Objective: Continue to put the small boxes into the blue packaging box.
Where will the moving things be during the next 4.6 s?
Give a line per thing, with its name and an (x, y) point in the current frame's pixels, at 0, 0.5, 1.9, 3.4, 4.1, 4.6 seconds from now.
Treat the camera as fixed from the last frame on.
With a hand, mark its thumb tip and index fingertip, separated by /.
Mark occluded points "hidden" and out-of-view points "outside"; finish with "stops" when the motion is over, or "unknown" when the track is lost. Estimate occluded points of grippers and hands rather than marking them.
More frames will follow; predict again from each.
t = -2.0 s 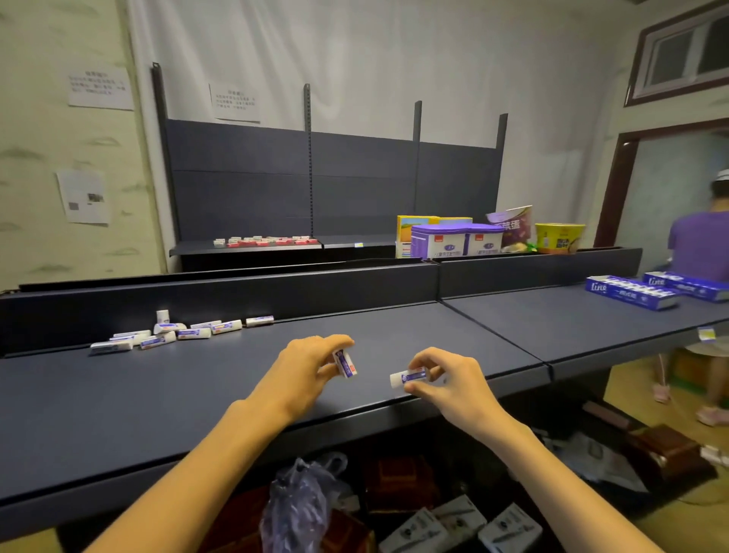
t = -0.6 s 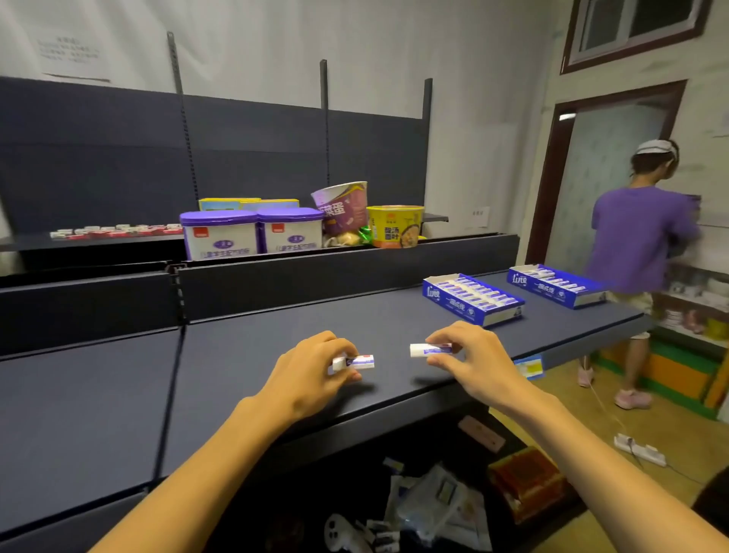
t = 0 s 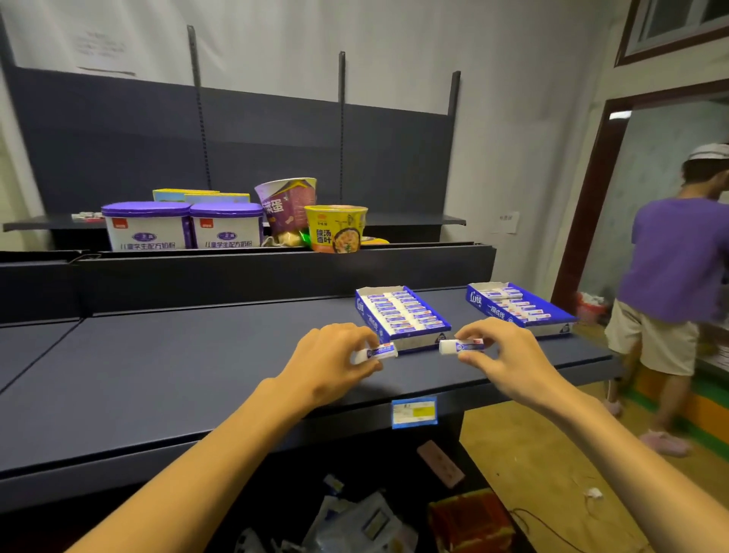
small white and blue eraser box: (376, 352) (439, 304) (497, 292) hidden hidden hidden
small white and blue eraser box: (461, 345) (494, 300) (518, 287) hidden hidden hidden
left hand: (384, 360)/(379, 341) (446, 312)/(435, 300) (506, 296)/(492, 289) (380, 317)/(363, 309) (151, 403)/(131, 388) outside
right hand: (457, 356)/(455, 335) (492, 306)/(490, 293) (517, 290)/(511, 282) (406, 304)/(389, 290) (186, 363)/(172, 336) outside

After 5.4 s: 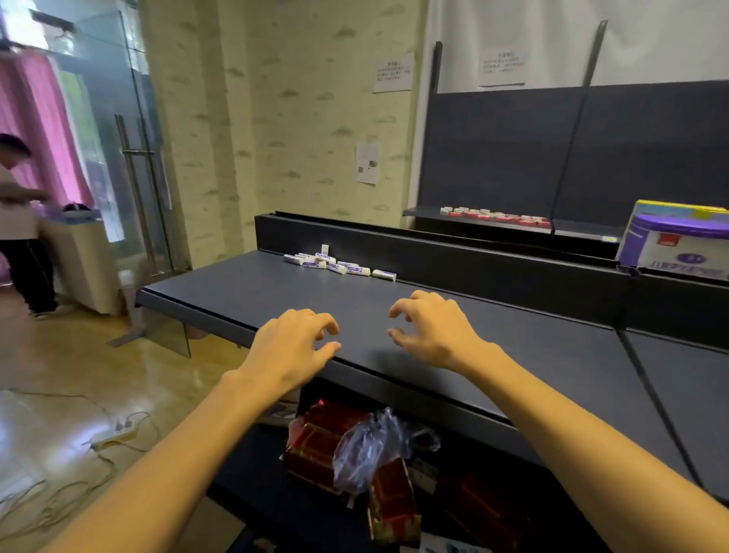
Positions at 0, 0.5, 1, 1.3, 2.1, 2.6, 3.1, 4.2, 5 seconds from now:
small white and blue eraser box: (293, 260) (293, 260) (293, 260) (293, 260) (293, 260) (294, 261) (290, 260) (291, 281) (444, 374)
small white and blue eraser box: hidden (324, 259) (324, 259) (324, 259) (324, 259) (322, 259) (317, 259) (324, 293) (526, 413)
left hand: (344, 338)/(340, 325) (274, 307)/(277, 298) (271, 277)/(275, 272) (272, 265)/(277, 262) (289, 257)/(297, 248) (291, 255)/(298, 251) (287, 258)/(294, 253) (292, 293)/(288, 278) (447, 394)/(453, 374)
right hand: (387, 327)/(388, 310) (338, 296)/(344, 289) (333, 275)/(337, 275) (333, 271)/(336, 270) (320, 264)/(326, 249) (319, 261)/(322, 257) (315, 262)/(317, 261) (315, 290)/(326, 291) (506, 415)/(533, 417)

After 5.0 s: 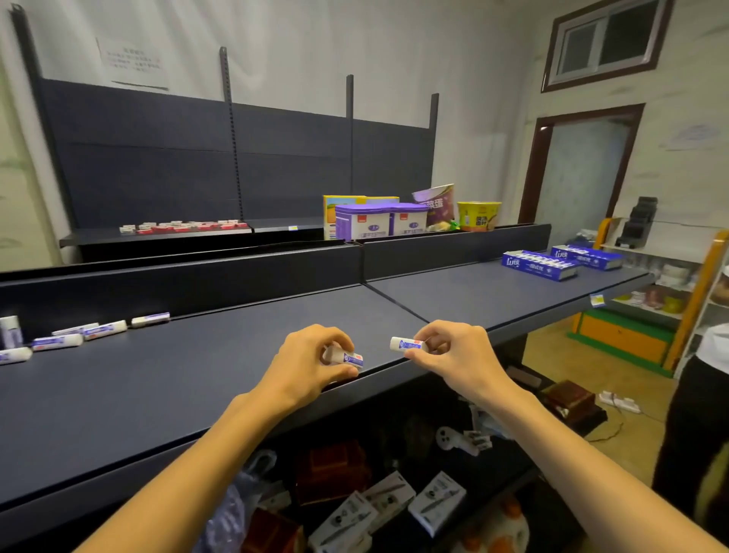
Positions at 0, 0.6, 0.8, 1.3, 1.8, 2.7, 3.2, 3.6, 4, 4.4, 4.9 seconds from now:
small white and blue eraser box: (345, 357) (444, 299) (463, 294) (533, 281) (582, 271) (581, 248) (585, 248) (582, 250) (581, 254) (584, 253) (587, 252)
small white and blue eraser box: (409, 344) (484, 298) (503, 291) (562, 277) (600, 268) (591, 248) (594, 248) (592, 247) (590, 251) stops
left hand: (359, 369)/(354, 351) (451, 307)/(445, 296) (471, 300)/(466, 287) (540, 284)/(533, 278) (589, 273)/(579, 267) (587, 249)/(580, 245) (590, 248)/(581, 246) (589, 252)/(579, 249) (588, 254)/(576, 251) (587, 252)/(575, 247) (589, 248)/(578, 244)
right hand: (404, 353)/(413, 344) (485, 304)/(487, 295) (503, 297)/(506, 289) (564, 282)/(563, 274) (604, 272)/(601, 264) (595, 250)/(590, 244) (598, 249)/(592, 244) (594, 249)/(589, 244) (593, 251)/(586, 247) stops

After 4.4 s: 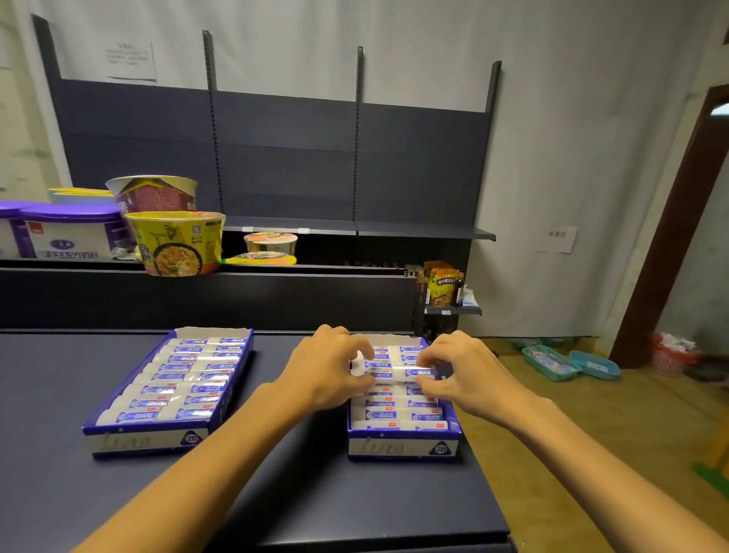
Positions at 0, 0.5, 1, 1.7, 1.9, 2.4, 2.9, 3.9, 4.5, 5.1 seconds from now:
left hand: (381, 374)/(376, 349) (383, 365)/(376, 342) (300, 365)/(293, 348) outside outside unknown
right hand: (411, 379)/(412, 361) (407, 376)/(406, 359) (333, 355)/(329, 331) outside outside outside outside outside outside outside

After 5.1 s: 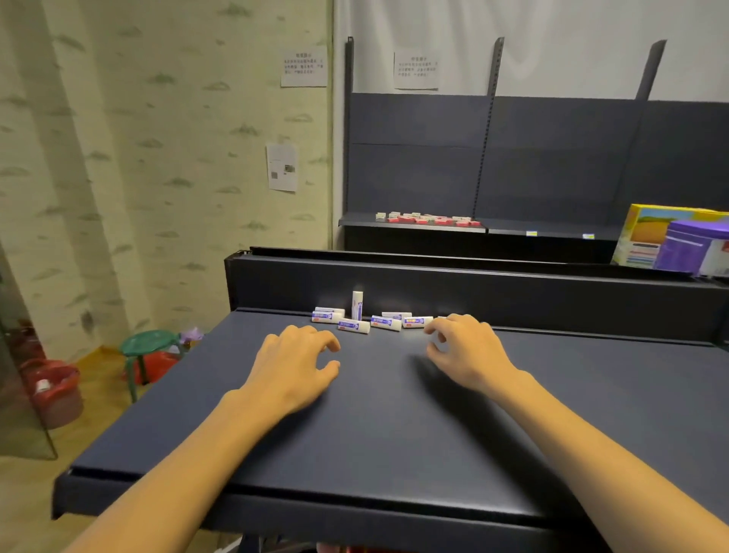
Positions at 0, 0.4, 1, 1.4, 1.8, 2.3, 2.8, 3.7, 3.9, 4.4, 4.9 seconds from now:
small white and blue eraser box: (354, 326) (354, 326) (355, 325) (355, 332) (354, 330) (358, 317) (401, 331) outside outside outside outside
small white and blue eraser box: (386, 324) (386, 324) (381, 321) (386, 328) (387, 323) (394, 315) (449, 355) outside outside outside outside
left hand: (340, 354)/(341, 339) (352, 320)/(357, 310) (350, 324)/(353, 302) (355, 325)/(354, 321) (352, 327)/(358, 316) (354, 328)/(355, 313) (414, 359)/(406, 332) outside outside outside outside
right hand: (428, 339)/(424, 326) (394, 316)/(394, 305) (379, 321)/(380, 306) (380, 324)/(383, 324) (380, 324)/(382, 321) (385, 319)/(384, 317) (428, 361)/(442, 357) outside outside outside outside

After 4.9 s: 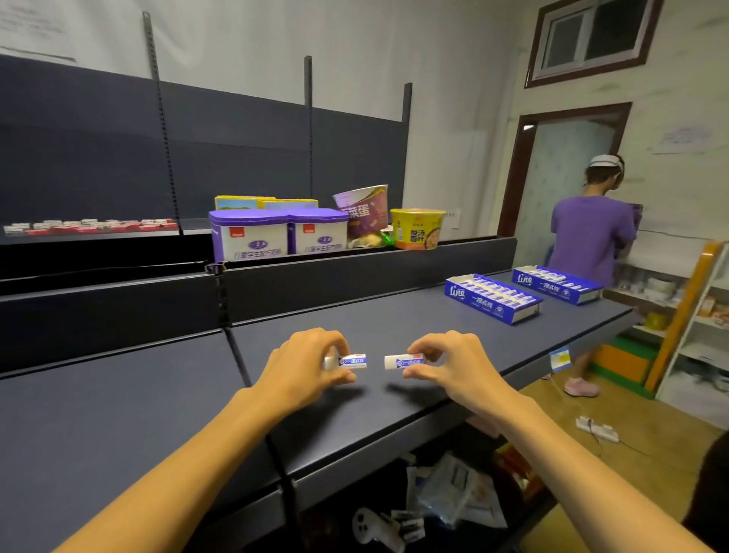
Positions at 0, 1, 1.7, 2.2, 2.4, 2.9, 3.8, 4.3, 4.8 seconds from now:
small white and blue eraser box: (346, 361) (528, 308) (538, 277) (558, 271) (560, 273) (556, 280) (563, 280) hidden hidden
small white and blue eraser box: (404, 361) (562, 309) (562, 276) (575, 271) (575, 272) (570, 273) (563, 280) hidden hidden
left hand: (359, 371)/(347, 355) (536, 311)/(525, 300) (549, 280)/(535, 273) (568, 272)/(554, 266) (568, 273)/(556, 269) (565, 280)/(551, 276) (563, 272)/(552, 268) (563, 274)/(551, 269) (548, 302)/(530, 292)
right hand: (403, 371)/(406, 354) (562, 313)/(559, 303) (563, 281)/(561, 272) (574, 275)/(575, 267) (576, 275)/(574, 268) (571, 274)/(565, 268) (565, 281)/(556, 275) (569, 271)/(556, 264) (554, 291)/(536, 278)

